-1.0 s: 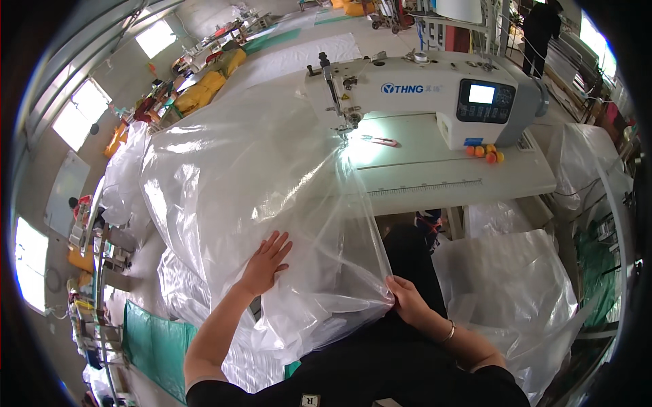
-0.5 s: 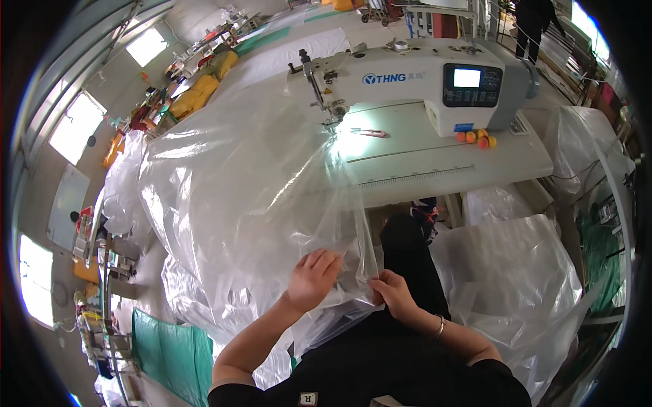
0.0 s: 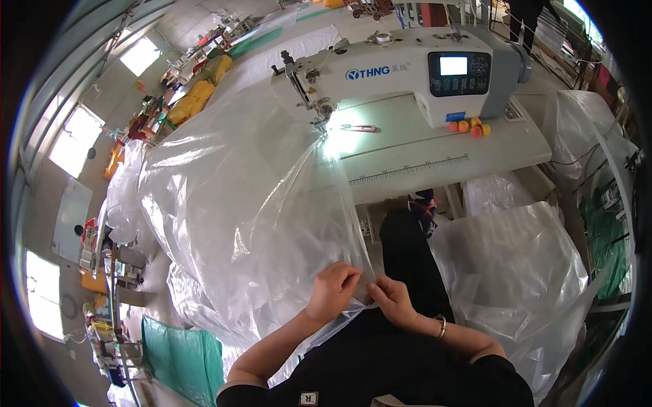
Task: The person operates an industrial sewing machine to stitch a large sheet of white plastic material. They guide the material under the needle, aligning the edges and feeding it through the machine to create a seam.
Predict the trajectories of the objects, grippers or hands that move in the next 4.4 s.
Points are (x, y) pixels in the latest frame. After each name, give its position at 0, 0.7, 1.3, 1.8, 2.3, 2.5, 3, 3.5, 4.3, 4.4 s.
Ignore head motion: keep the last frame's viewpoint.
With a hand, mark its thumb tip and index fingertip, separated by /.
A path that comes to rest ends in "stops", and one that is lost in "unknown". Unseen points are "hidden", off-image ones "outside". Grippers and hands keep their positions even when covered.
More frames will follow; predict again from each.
large translucent white plastic sheet: (250, 209) (243, 211) (240, 208) (238, 199) (236, 207) (237, 203) (236, 187) (237, 189) (233, 194) (232, 195)
left hand: (357, 276)/(357, 273) (342, 277)/(337, 281) (356, 289)/(352, 287) (329, 258)/(324, 257) (354, 231)/(350, 233) (363, 204)/(360, 199) (330, 179)/(331, 161) (337, 190)/(333, 164) (342, 209)/(346, 196) (343, 209)/(346, 197)
right hand: (368, 288)/(370, 295) (361, 201)/(348, 204) (347, 187)/(349, 179) (336, 178)/(341, 167) (348, 188)/(351, 182) (361, 221)/(359, 209) (337, 217)/(338, 201) (354, 211)/(355, 203) (344, 175)/(348, 170) (343, 172)/(347, 166)

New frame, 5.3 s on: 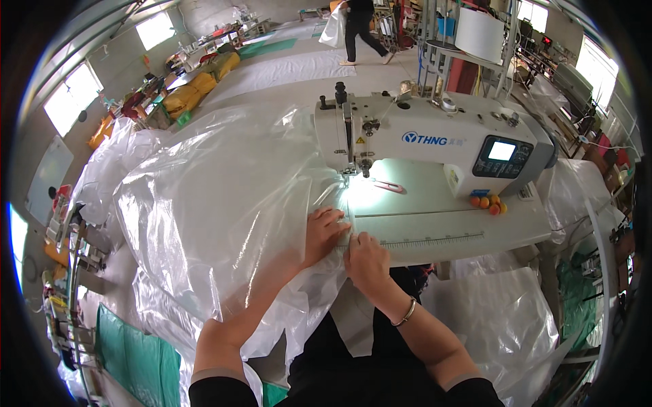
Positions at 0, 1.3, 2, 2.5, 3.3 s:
large translucent white plastic sheet: (230, 222) (227, 218) (225, 218) (222, 222) (212, 227)
pink thread snips: (389, 187) hidden hidden (361, 198) (338, 199)
left hand: (338, 231)/(347, 224) (353, 222)/(353, 205) (338, 222)/(341, 212) (332, 195)/(333, 188) (311, 204)/(310, 198)
right hand: (350, 250)/(354, 240) (370, 165)/(368, 173) (374, 175)/(381, 175) (369, 204)/(368, 201) (343, 205)/(342, 200)

